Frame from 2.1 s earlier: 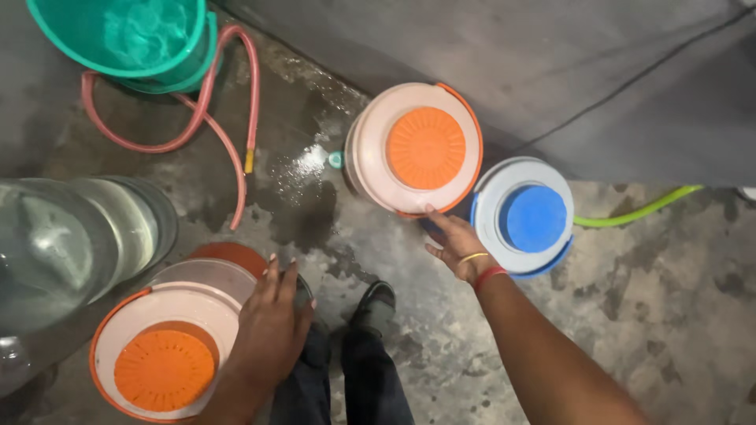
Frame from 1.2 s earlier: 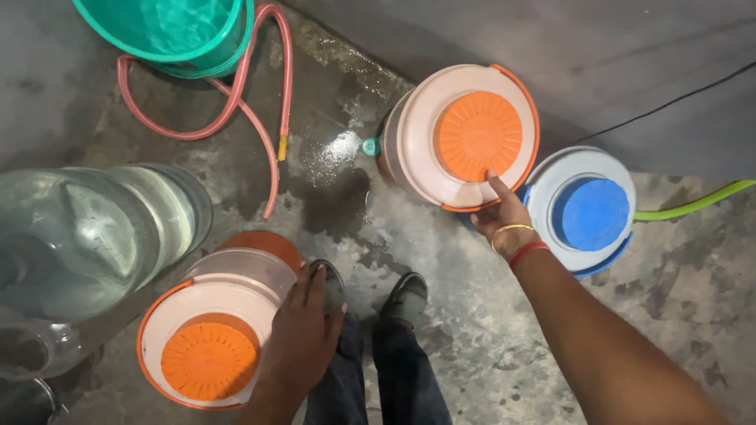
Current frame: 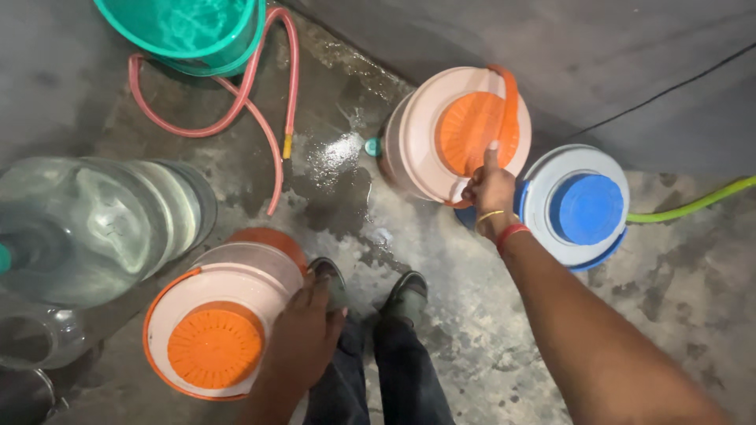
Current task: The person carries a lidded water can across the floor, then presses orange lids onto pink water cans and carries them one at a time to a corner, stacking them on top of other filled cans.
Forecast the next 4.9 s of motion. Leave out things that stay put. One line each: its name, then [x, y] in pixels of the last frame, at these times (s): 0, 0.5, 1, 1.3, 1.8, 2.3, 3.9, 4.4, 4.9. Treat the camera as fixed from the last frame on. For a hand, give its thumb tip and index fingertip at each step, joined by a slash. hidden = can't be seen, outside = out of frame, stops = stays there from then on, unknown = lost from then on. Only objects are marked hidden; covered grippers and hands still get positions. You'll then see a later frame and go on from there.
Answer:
pink water can with orange lid: [457, 136] [443, 187] [436, 223] [434, 223] [425, 227] stops
left hand: [342, 311]/[323, 277] [355, 302]/[337, 269] [360, 294]/[345, 262] [360, 304]/[346, 270] [342, 305]/[328, 269] [470, 234]/[483, 198] unknown
right hand: [497, 142]/[481, 180] [463, 210]/[450, 242] [437, 256]/[432, 287] [417, 258]/[415, 274] [643, 51]/[643, 75] [492, 207]/[516, 192] outside outside [444, 420]/[449, 390]

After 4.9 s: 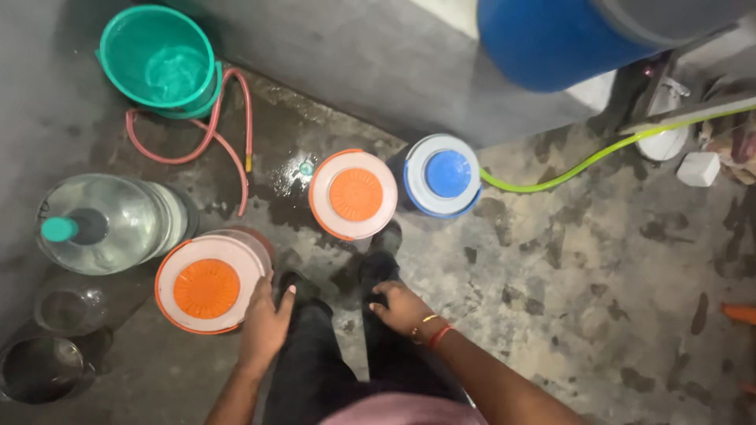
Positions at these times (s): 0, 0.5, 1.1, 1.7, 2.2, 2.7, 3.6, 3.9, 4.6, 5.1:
grey water can with blue lid: [441, 176] [441, 176] [441, 176] [441, 176] [445, 174] [446, 178] [468, 219] [481, 230] [497, 227] [500, 230]
left hand: [290, 290]/[269, 274] [292, 285]/[291, 285] [320, 269]/[320, 268] [326, 298]/[322, 300] [365, 288]/[358, 286] [368, 278]/[359, 272] [354, 282]/[346, 279] [364, 279]/[356, 282] [399, 285]/[389, 285] [464, 272]/[452, 243]
right hand: [374, 307]/[378, 292] [342, 283]/[342, 257] [369, 254]/[374, 223] [423, 227]/[437, 184] [431, 215]/[436, 182] [427, 213]/[446, 218] [490, 208]/[474, 233] [522, 226]/[505, 240] [489, 239]/[485, 249] [472, 243]/[484, 238]

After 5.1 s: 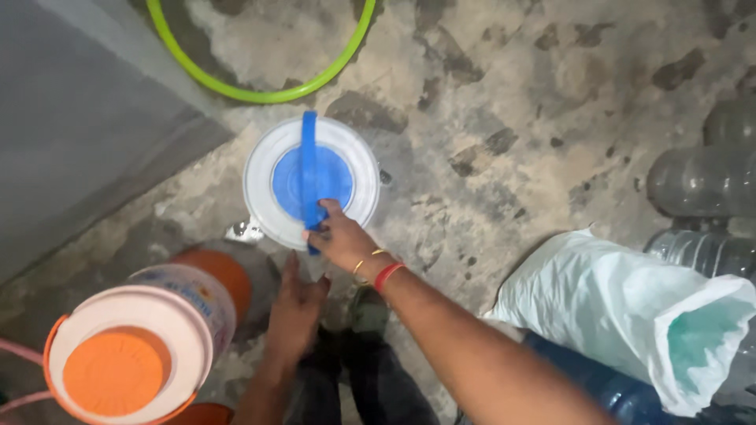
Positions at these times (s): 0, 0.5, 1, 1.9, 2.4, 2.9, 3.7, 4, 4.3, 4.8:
grey water can with blue lid: [311, 182] [306, 176] [312, 186] [309, 173] [354, 178] [412, 155] [441, 136] [451, 123] [444, 128] [439, 117]
left hand: [327, 282]/[291, 255] [319, 256]/[291, 232] [266, 224]/[263, 234] [352, 228]/[340, 219] [368, 249]/[373, 240] [368, 242]/[363, 201] [396, 246]/[395, 238] [420, 240]/[420, 237] [424, 249]/[423, 246] [394, 238]/[390, 234]
right hand: [303, 234]/[321, 199] [326, 203]/[291, 167] [317, 209]/[282, 180] [341, 191]/[346, 195] [396, 230]/[399, 231] [405, 195]/[429, 204] [452, 180]/[462, 163] [481, 191]/[439, 159] [460, 167]/[447, 163] [407, 180]/[408, 175]

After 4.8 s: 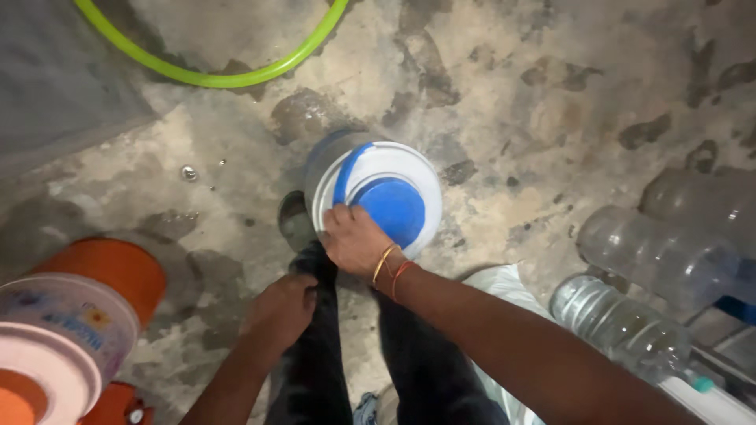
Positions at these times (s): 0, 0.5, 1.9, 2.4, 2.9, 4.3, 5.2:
grey water can with blue lid: [374, 198] [372, 204] [509, 124] [513, 125] [539, 102] [569, 105] [627, 21]
left hand: [311, 293]/[310, 283] [355, 299]/[351, 295] [430, 240]/[422, 236] [469, 213]/[463, 206] [441, 161]/[432, 158] [570, 135]/[557, 105] [566, 141]/[551, 129]
right hand: [332, 246]/[335, 237] [364, 241]/[366, 243] [523, 144]/[515, 155] [524, 156]/[536, 152] [552, 128]/[552, 127] [576, 200]/[580, 193] [651, 51]/[651, 48]

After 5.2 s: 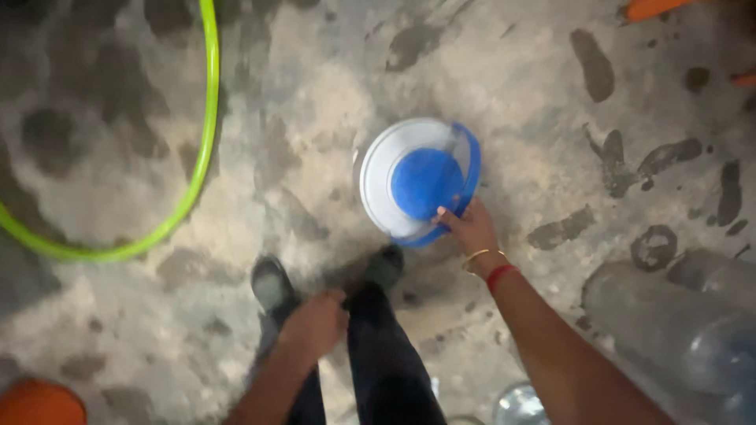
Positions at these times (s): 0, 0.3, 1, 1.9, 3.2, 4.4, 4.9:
grey water can with blue lid: [416, 181] [416, 179] [410, 177] [433, 151] [496, 46] [491, 48] [516, 0]
left hand: [345, 315]/[340, 298] [373, 299]/[368, 282] [356, 235]/[350, 223] [462, 234]/[450, 234] [498, 160]/[486, 158] [467, 72]/[456, 74] [567, 28]/[550, 21]
right hand: [439, 209]/[454, 198] [435, 219]/[423, 183] [414, 208]/[417, 210] [472, 205]/[475, 199] [528, 47]/[529, 38] [524, 115]/[521, 114] outside/[545, 3]

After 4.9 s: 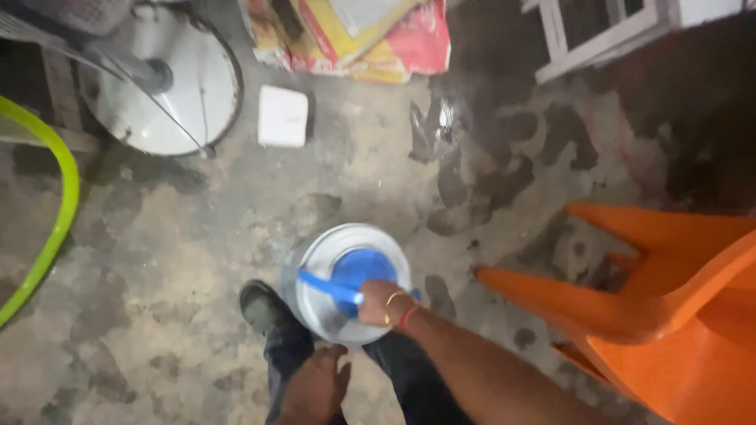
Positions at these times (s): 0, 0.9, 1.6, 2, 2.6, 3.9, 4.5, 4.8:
grey water can with blue lid: [352, 283] [460, 155] [450, 150] [450, 150] hidden hidden hidden hidden
left hand: [346, 366]/[343, 346] [335, 352]/[329, 345] [350, 371]/[309, 316] outside outside outside outside outside
right hand: [367, 309]/[366, 304] [451, 212]/[452, 183] [445, 399]/[431, 377] [359, 396]/[343, 362] outside outside outside outside

